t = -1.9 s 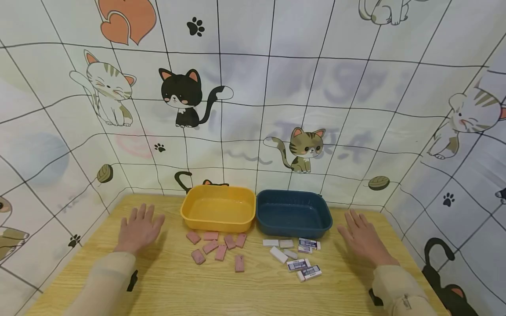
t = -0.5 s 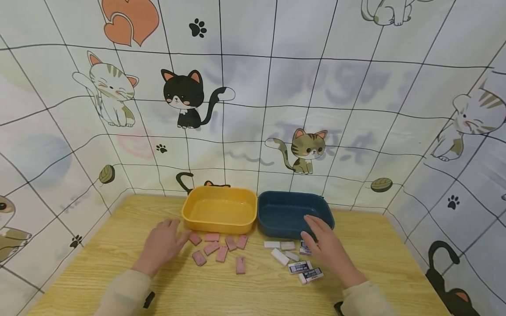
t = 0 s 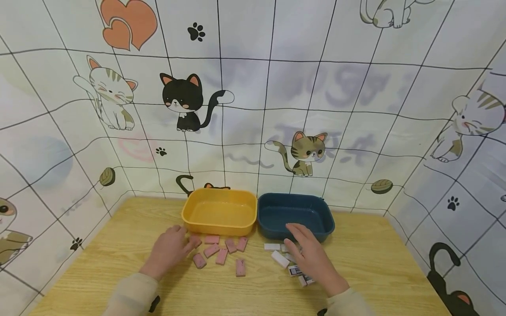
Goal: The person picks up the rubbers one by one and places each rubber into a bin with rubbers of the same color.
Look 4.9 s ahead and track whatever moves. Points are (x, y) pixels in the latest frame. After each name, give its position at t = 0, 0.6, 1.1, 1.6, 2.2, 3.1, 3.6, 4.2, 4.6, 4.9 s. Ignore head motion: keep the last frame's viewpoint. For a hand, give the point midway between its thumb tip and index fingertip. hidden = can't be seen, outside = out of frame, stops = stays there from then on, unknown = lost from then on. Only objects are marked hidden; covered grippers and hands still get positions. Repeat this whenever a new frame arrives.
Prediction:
pink eraser: (195, 241) (195, 241) (195, 241) (199, 242) (197, 242) (218, 227) (233, 224) (240, 221) stops
left hand: (196, 240) (198, 243) (199, 244) (200, 242) (199, 243) (220, 232) (235, 229) (244, 223) (245, 220) (244, 217)
right hand: (289, 233) (268, 238) (258, 246) (250, 248) (248, 241) (253, 235) stops

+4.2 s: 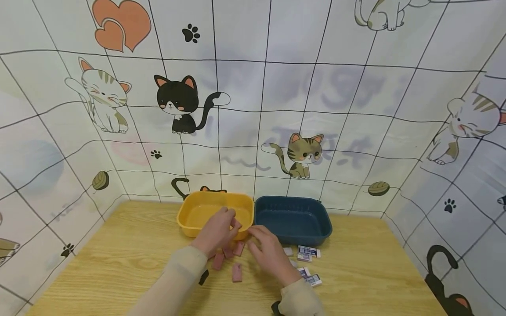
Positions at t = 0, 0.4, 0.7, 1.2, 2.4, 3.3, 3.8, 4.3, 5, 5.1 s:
white eraser: hidden hidden hidden hidden hidden (272, 260) (275, 261) (276, 264) (275, 254) (276, 249)
left hand: (241, 226) (241, 223) (241, 220) (237, 220) (242, 234) (253, 245) (259, 254) (264, 258) stops
right hand: (251, 236) (251, 235) (250, 235) (252, 235) (270, 251) (275, 261) (277, 265) (277, 267) (276, 254) (277, 249)

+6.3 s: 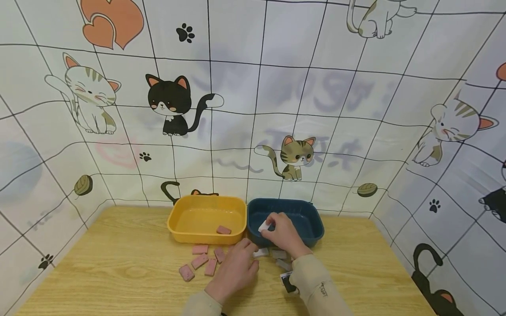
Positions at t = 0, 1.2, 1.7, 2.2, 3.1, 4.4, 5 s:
left hand: (261, 256) (255, 256) (243, 256) (228, 256) (211, 252) (204, 252) (205, 254)
right hand: (267, 230) (265, 228) (261, 238) (256, 249) (244, 262) (236, 270) (237, 269)

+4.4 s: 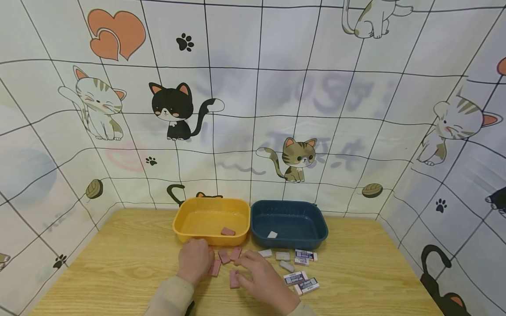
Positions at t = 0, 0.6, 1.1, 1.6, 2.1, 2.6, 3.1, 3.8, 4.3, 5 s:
pink eraser: hidden (210, 250) (209, 248) (212, 241) (213, 234) (215, 228) (214, 226) hidden hidden hidden
left hand: (208, 253) (208, 254) (209, 255) (209, 248) (211, 238) (212, 232) (212, 229) (214, 230) stops
right hand: (238, 270) (239, 269) (239, 267) (243, 262) (245, 259) (245, 255) (246, 252) (244, 252) (246, 252) (255, 252)

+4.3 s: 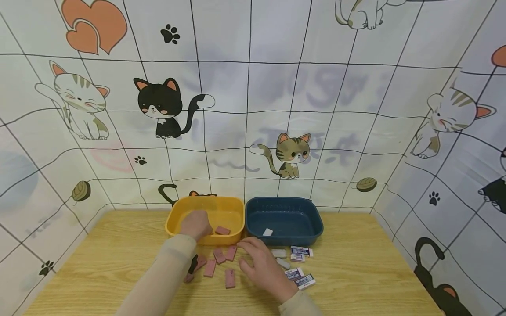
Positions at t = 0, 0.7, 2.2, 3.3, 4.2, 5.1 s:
white eraser: hidden hidden (256, 253) (254, 252) (259, 256) (267, 248)
left hand: (208, 229) (211, 227) (226, 248) (236, 258) (239, 273) (245, 271)
right hand: (241, 252) (250, 251) (262, 254) (262, 258) (265, 260) (274, 252)

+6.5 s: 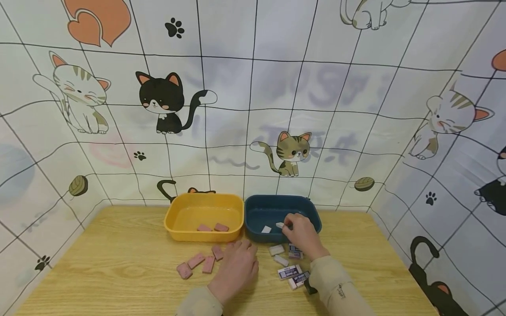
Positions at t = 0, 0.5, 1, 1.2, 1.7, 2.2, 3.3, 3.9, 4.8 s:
left hand: (257, 260) (259, 260) (259, 260) (259, 260) (255, 260) (247, 261) (230, 255) (223, 258) (222, 255)
right hand: (288, 228) (284, 227) (282, 228) (283, 229) (281, 227) (276, 229) (263, 245) (256, 249) (246, 259)

